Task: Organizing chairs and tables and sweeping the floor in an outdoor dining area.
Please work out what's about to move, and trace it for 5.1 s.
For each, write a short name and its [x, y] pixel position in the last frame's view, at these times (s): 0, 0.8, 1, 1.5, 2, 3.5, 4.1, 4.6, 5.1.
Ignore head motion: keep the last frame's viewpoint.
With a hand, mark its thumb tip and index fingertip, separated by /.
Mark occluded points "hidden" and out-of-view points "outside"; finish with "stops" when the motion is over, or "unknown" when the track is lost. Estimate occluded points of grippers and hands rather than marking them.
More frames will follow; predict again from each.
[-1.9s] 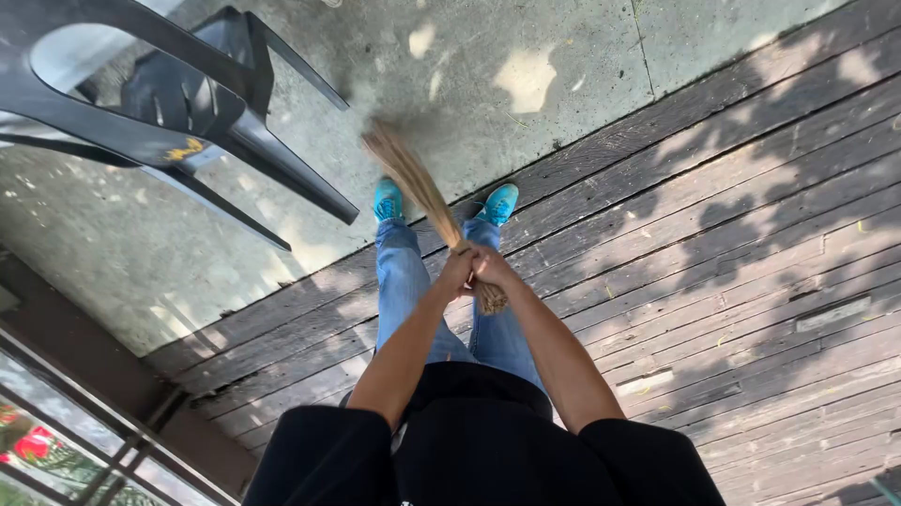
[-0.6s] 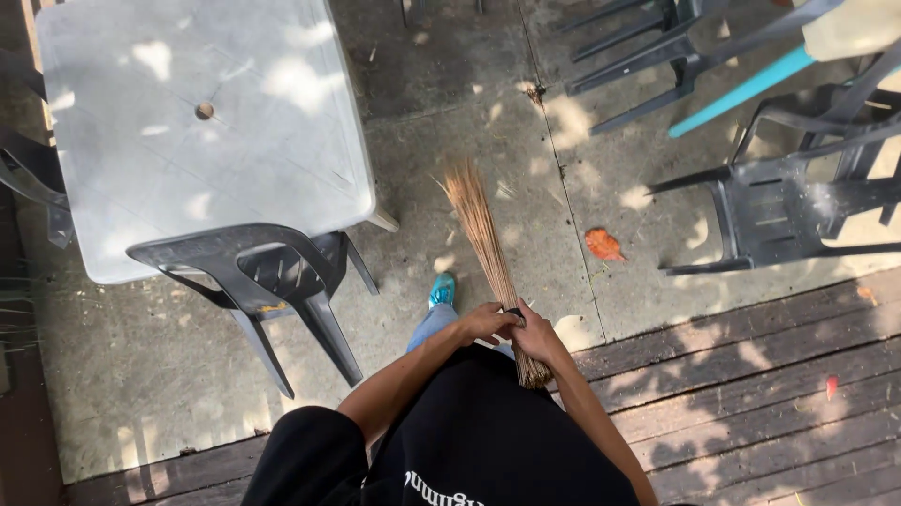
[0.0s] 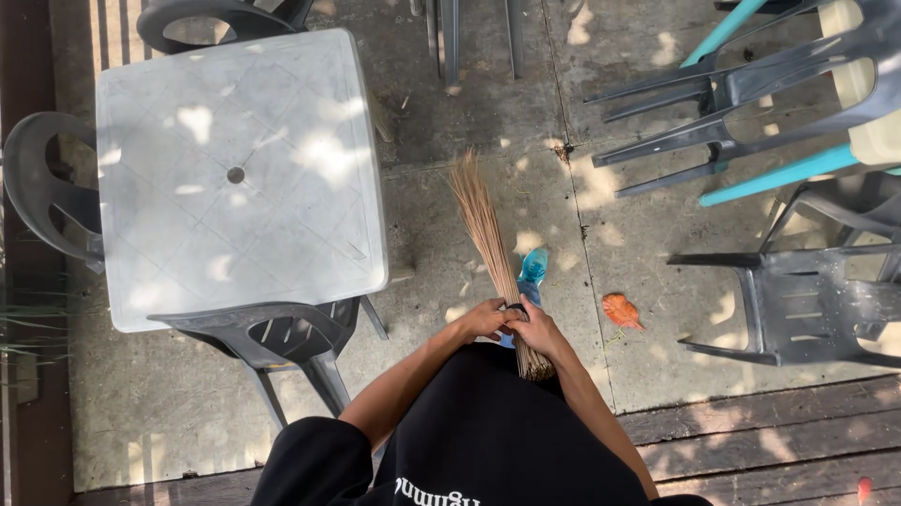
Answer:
straw stick broom: [497, 267] [578, 145] [605, 159] [706, 231] [816, 298] [772, 317] [660, 215] [611, 126] [527, 42]
dark gray plastic chair: [809, 302] [809, 302] [809, 302] [809, 302] [809, 302] [779, 323] [678, 317] [550, 258] [470, 199]
left hand: [520, 312]/[516, 309] [587, 179]/[589, 184] [615, 187]/[620, 199] [697, 235]/[689, 246] [880, 217]/[862, 224] [894, 299]/[895, 307] [786, 325]/[769, 326] [625, 199]/[622, 212] [482, 111]/[480, 128]
right hand: [511, 320]/[527, 291] [580, 193]/[592, 179] [597, 198]/[614, 185] [701, 242]/[691, 251] [800, 300]/[786, 318] [769, 299]/[763, 294] [684, 193]/[678, 200] [627, 119]/[616, 128] [555, 27]/[535, 41]

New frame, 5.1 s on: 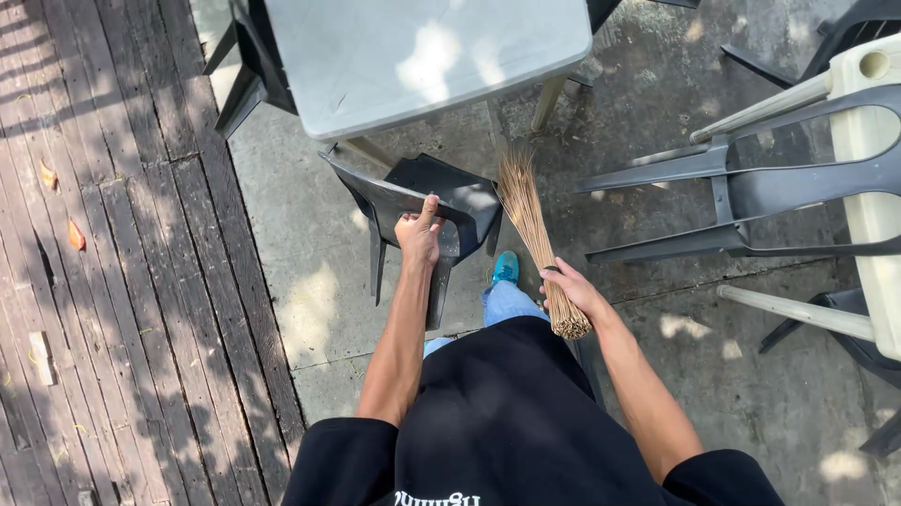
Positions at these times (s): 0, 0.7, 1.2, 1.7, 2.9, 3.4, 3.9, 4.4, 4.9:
straw stick broom: [539, 246] [580, 242] [569, 255] [579, 276] [407, 448] [366, 379] [386, 230] [363, 252] [367, 330]
dark gray plastic chair: [422, 208] [434, 140] [446, 139] [470, 128] stops
left hand: [433, 199]/[429, 200] [473, 54]/[478, 78] [471, 43]/[482, 74] [496, 128]/[488, 133] [342, 433]/[352, 419] [389, 382]/[398, 366] [411, 313]/[414, 313] [406, 249]/[413, 264] [378, 321]/[401, 322]
right hand: [543, 272]/[550, 256] [578, 257]/[577, 263] [575, 279]/[593, 270] [566, 303]/[588, 302] outside/[451, 437] [395, 400]/[400, 387] [417, 252]/[415, 234] [411, 273]/[405, 249] [408, 324]/[395, 306]

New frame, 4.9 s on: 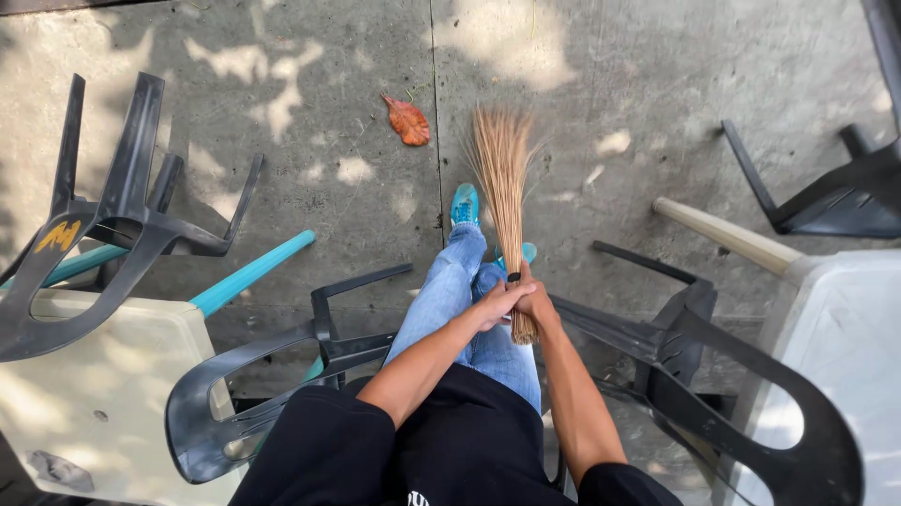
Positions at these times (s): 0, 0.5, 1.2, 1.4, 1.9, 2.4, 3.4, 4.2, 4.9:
straw stick broom: [510, 225] [738, 63] [610, 82] [669, 5] [546, 88] [671, 76] [531, 187] [536, 218] [518, 216]
left hand: [533, 286]/[514, 282] [740, 179]/[699, 157] [707, 103]/[658, 122] [794, 55]/[712, 79] [610, 95]/[612, 107] [721, 113]/[690, 123] [563, 186]/[571, 197] [563, 147]/[571, 162] [548, 185]/[553, 175]
right hand: [508, 285]/[529, 258] [692, 152]/[709, 127] [668, 157]/[657, 102] [739, 96]/[738, 39] [608, 134]/[606, 114] [658, 169]/[651, 142] [592, 193]/[592, 191] [594, 142]/[547, 159] [552, 175]/[528, 175]

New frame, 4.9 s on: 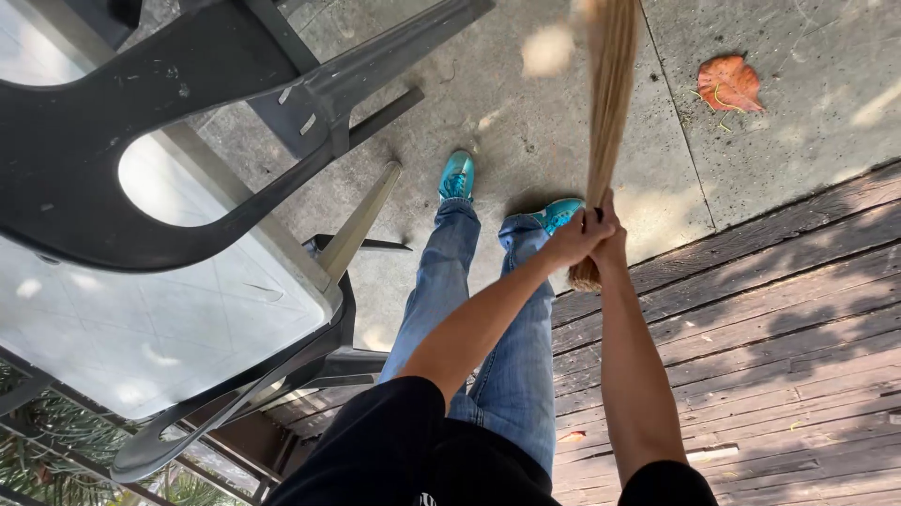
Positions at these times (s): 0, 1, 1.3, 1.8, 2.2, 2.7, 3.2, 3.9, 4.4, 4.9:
straw stick broom: [602, 141] [566, 211] [544, 243] [502, 304] [524, 258] [492, 320] [657, 309] [680, 362] [734, 451] [789, 422]
left hand: [615, 227]/[593, 216] [603, 326]/[582, 293] [595, 314]/[577, 299] [555, 382]/[532, 351] [566, 330]/[544, 307] [546, 388]/[519, 357] [668, 410]/[646, 364] [625, 421]/[614, 389] [614, 420]/[602, 391] [540, 356]/[522, 326]
right hand: [588, 210]/[609, 188] [573, 307]/[592, 270] [565, 316]/[569, 285] [528, 380]/[536, 334] [546, 312]/[553, 291] [526, 378]/[530, 346] [649, 359]/[655, 340] [686, 413]/[697, 382] outside/[769, 483] outside/[833, 456]

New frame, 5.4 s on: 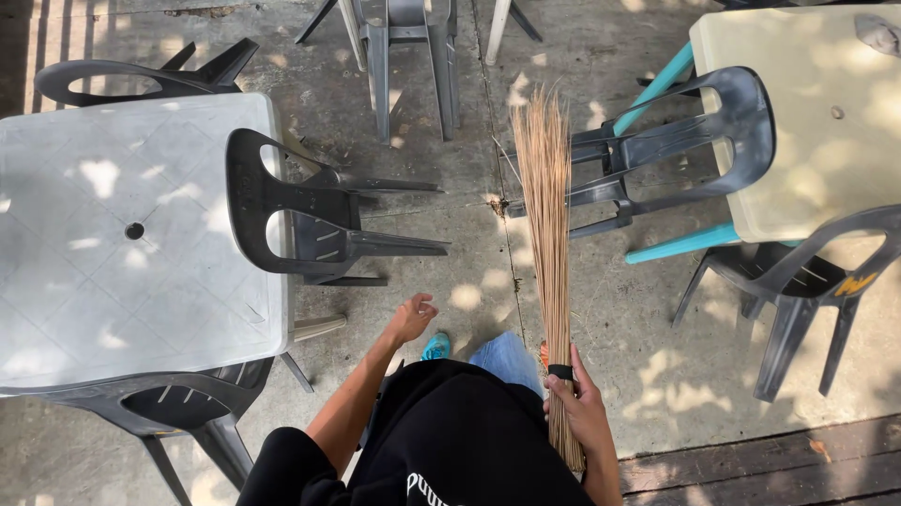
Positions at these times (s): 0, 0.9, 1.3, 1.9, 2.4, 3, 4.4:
straw stick broom: [555, 281] [590, 126] [575, 71] outside outside outside outside
left hand: [435, 308]/[428, 297] [446, 320]/[441, 326] [448, 172]/[441, 173] [510, 5]/[503, 2] outside outside outside
right hand: [550, 379]/[574, 345] [608, 180]/[614, 158] [578, 111]/[576, 112] [583, 36]/[589, 34] outside outside outside

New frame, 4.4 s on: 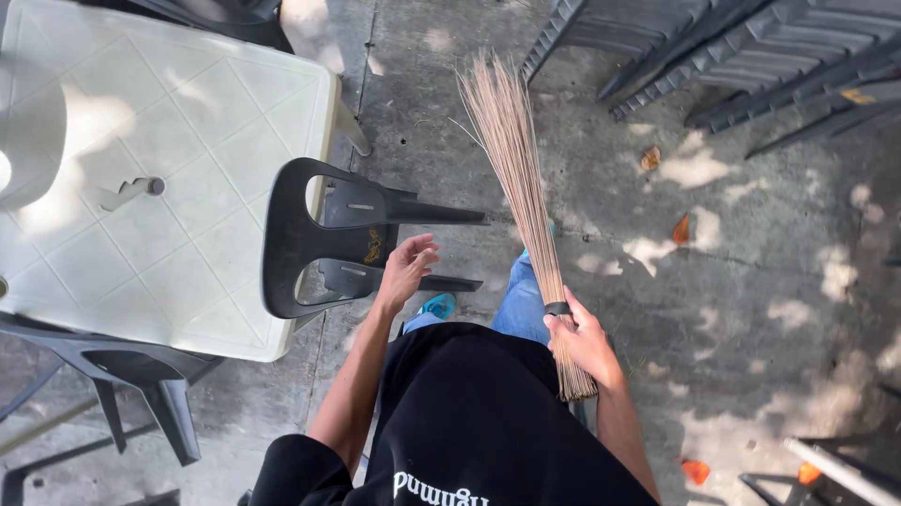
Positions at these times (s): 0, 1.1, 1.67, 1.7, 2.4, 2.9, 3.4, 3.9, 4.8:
straw stick broom: [535, 236] [532, 20] outside outside outside outside outside outside outside
left hand: [430, 250]/[432, 238] [555, 52]/[543, 56] outside outside outside outside outside outside outside
right hand: [549, 320]/[564, 286] [566, 66]/[558, 67] outside outside outside outside outside outside outside

